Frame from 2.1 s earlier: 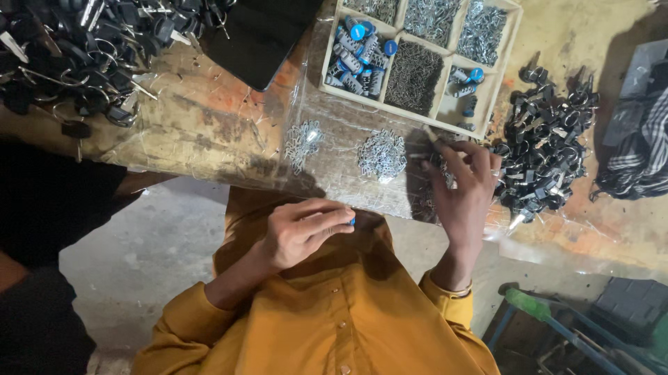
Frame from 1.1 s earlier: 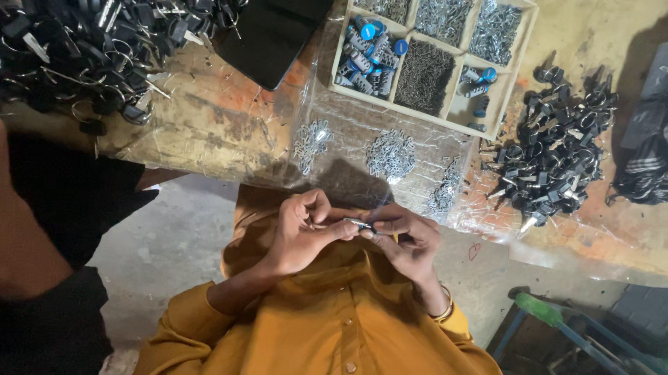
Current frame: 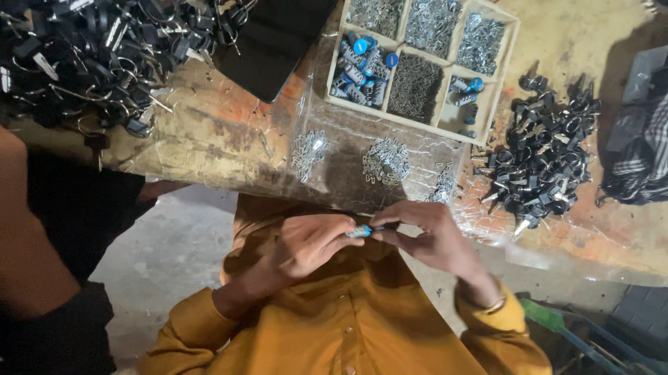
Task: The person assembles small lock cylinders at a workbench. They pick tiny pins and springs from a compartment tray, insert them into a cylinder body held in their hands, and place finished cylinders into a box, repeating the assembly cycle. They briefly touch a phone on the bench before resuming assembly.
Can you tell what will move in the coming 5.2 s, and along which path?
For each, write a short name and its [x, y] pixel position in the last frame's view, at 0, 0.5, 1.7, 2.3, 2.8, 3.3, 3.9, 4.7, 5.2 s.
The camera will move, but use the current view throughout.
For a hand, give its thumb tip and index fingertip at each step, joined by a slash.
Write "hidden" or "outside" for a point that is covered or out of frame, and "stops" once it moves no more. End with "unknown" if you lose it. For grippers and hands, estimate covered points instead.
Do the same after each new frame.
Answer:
blue-capped lock cylinder: hidden hidden hidden hidden [415, 87] [405, 90] [403, 95] [408, 90] [403, 96]
left hand: [356, 242]/[349, 222] [345, 231]/[336, 219] [448, 102]/[450, 98] [461, 92]/[454, 88] [407, 96]/[410, 75] [400, 100]/[400, 81] [402, 106]/[400, 90] [398, 103]/[399, 86] [402, 107]/[400, 89]
right hand: [378, 238]/[375, 222] [535, 19]/[531, 15] [444, 166]/[458, 152] [448, 146]/[457, 134] [414, 101]/[419, 86] [428, 91]/[428, 86] [412, 99]/[411, 90] [420, 98]/[425, 87] [414, 101]/[416, 89]

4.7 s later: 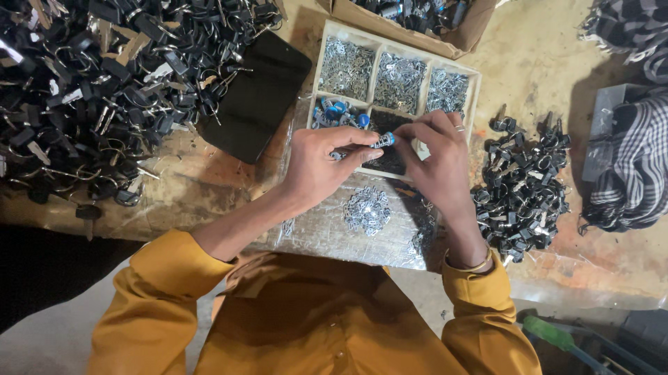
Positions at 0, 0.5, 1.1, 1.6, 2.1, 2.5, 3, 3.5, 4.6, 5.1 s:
right hand: [398, 143]/[401, 134] [390, 149]/[390, 139] [397, 146]/[395, 137] [387, 151]/[383, 139] [397, 144]/[395, 136] [398, 139]/[396, 133] [396, 143]/[400, 135] [394, 145]/[390, 140] [398, 143]/[394, 135] [436, 138]/[435, 113]

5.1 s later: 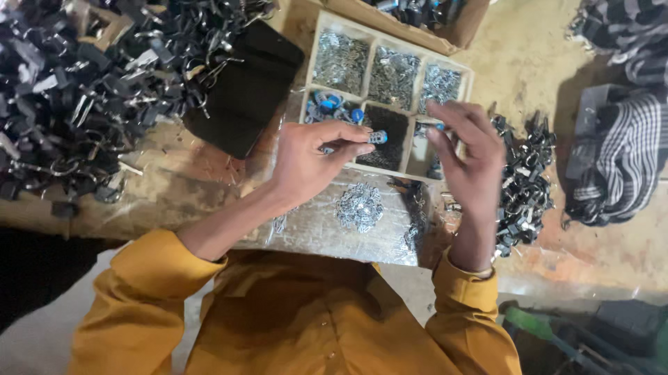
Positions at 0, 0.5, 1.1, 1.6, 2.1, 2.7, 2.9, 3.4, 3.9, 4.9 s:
blue-capped lock cylinder: [376, 136] [359, 164] [319, 256] [336, 248] [339, 248] [333, 248] [335, 248] [341, 249] [332, 251] [330, 245]
left hand: [367, 145]/[366, 135] [346, 174]/[344, 161] [311, 264]/[310, 248] [328, 259]/[327, 244] [329, 259]/[331, 249] [320, 257]/[324, 247] [323, 258]/[326, 247] [326, 259]/[330, 250] [318, 260]/[322, 250] [316, 255]/[323, 243]
right hand: [429, 134]/[428, 110] [394, 215]/[401, 201] [362, 266]/[357, 259] [353, 253]/[354, 248] [349, 261]/[351, 251] [367, 266]/[367, 256] [363, 269]/[365, 264] [346, 259]/[353, 254] [402, 225]/[413, 210] [352, 258]/[349, 246]

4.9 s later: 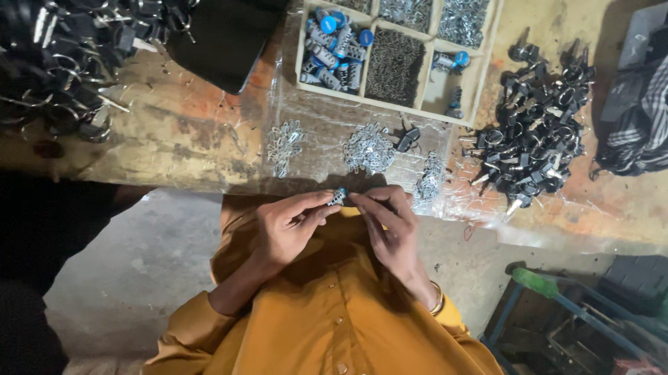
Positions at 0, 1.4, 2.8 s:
right hand: [361, 210]/[357, 197] [377, 194]/[384, 186] [385, 213]/[413, 181]

